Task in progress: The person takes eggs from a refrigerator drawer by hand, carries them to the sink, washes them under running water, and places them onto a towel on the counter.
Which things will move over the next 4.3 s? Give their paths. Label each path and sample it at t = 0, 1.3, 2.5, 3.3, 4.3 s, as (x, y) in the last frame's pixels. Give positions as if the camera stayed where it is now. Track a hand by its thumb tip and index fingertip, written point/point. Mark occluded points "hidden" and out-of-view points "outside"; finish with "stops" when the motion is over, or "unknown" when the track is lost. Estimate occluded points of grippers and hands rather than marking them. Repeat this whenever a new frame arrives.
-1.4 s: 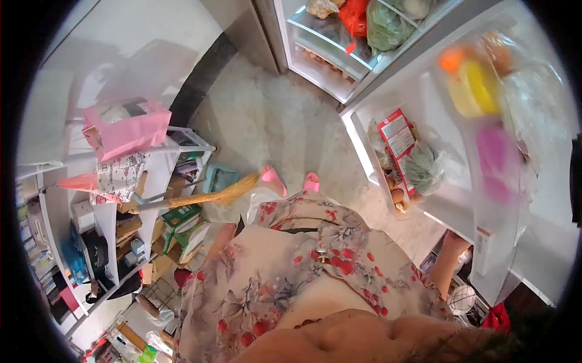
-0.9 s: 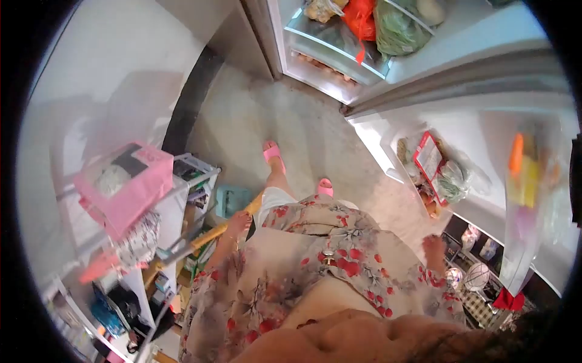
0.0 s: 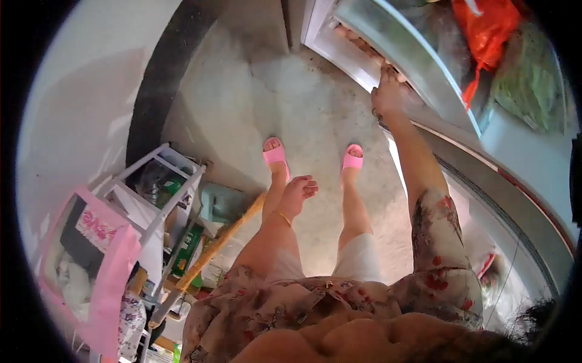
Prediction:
white plastic egg drawer: (362, 56) (364, 69) (358, 82) stops
left hand: (304, 181)/(310, 178) (328, 161)/(333, 160) (331, 158)/(338, 157) (333, 154)/(339, 152) (326, 141)/(335, 137)
right hand: (378, 88)/(385, 69) (378, 90)/(377, 76) (358, 115)/(357, 102) (365, 92)/(379, 89) (383, 90)/(381, 91)

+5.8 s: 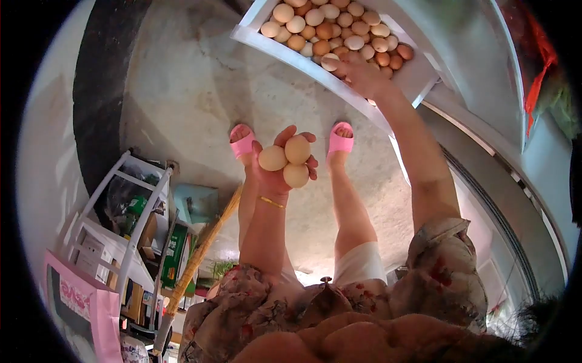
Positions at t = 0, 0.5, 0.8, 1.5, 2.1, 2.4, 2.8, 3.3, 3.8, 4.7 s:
bunch of five pale eggs: (288, 160) (285, 159) (285, 157) (281, 152) (284, 147) (288, 149) (295, 155) (297, 149) stops
left hand: (247, 142)/(291, 124) (244, 139)/(285, 121) (245, 137)/(286, 120) (241, 135)/(277, 117) (238, 135)/(270, 113) (239, 135)/(272, 116) (246, 134)/(288, 122) (247, 136)/(285, 120) (246, 132)/(291, 111) (245, 131)/(291, 113)
right hand: (345, 79)/(327, 59) (341, 75)/(325, 57) (340, 74)/(330, 59) (370, 71)/(380, 47) (312, 157)/(315, 130) (316, 161)/(315, 131) (343, 132)/(334, 113) (316, 133)/(317, 111) (320, 123)/(321, 106) (322, 124)/(326, 118)

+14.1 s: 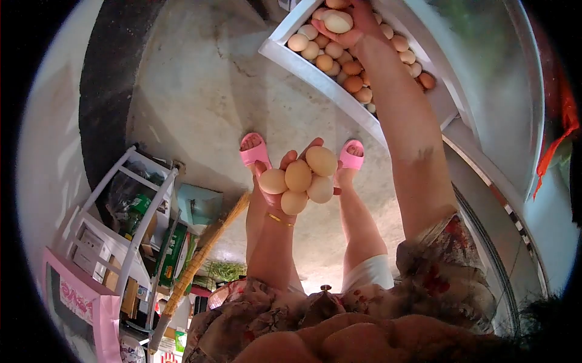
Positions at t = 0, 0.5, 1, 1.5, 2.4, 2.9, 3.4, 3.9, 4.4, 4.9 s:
bunch of five pale eggs: hidden hidden (292, 179) (295, 179) (297, 181) (299, 182) stops
bunch of four pale eggs: (337, 21) (335, 19) (336, 28) (353, 53) (382, 73) (386, 72) (384, 65) (388, 67) (377, 59) (358, 50)
right hand: outside outside (338, 6)/(333, 3) (343, 48)/(349, 43) (401, 69)/(369, 60) (406, 69)/(384, 59) (397, 58)/(382, 54) (407, 50)/(388, 42) (387, 40)/(372, 38) (347, 28)/(345, 32)

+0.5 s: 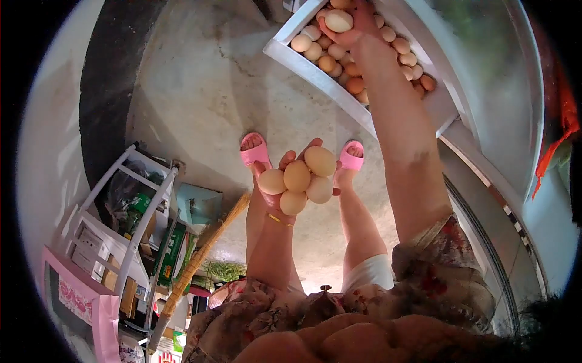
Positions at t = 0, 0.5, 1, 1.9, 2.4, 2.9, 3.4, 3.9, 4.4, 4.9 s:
bunch of four pale eggs: (338, 20) (339, 29) (356, 54) (385, 75) (388, 74) (386, 67) (390, 68) (380, 60) (361, 52) (376, 52)
right hand: outside (342, 7)/(336, 5) (346, 49)/(352, 45) (403, 71)/(371, 62) (408, 71)/(386, 61) (399, 60)/(384, 56) (409, 52)/(390, 44) (390, 42)/(374, 40) (350, 29)/(348, 33) (400, 38)/(377, 34)

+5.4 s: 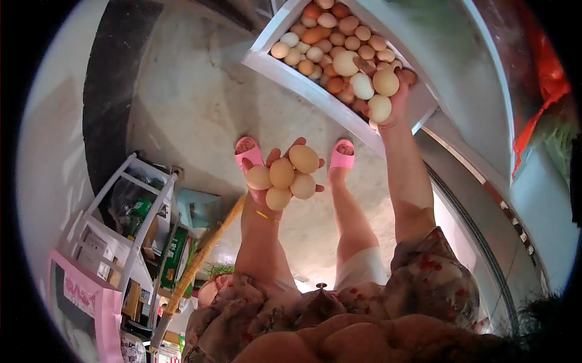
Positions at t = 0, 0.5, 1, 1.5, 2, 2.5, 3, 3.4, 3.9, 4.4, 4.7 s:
bunch of five pale eggs: (283, 177) (268, 266) outside hidden hidden hidden hidden hidden hidden outside outside
bunch of four pale eggs: (367, 84) (401, 184) (441, 358) hidden hidden hidden hidden outside outside outside outside
left hand: (241, 143)/(279, 132) (192, 216)/(247, 223) unknown
right hand: (401, 66)/(365, 55) (455, 157)/(389, 144) (519, 321)/(459, 356) unknown

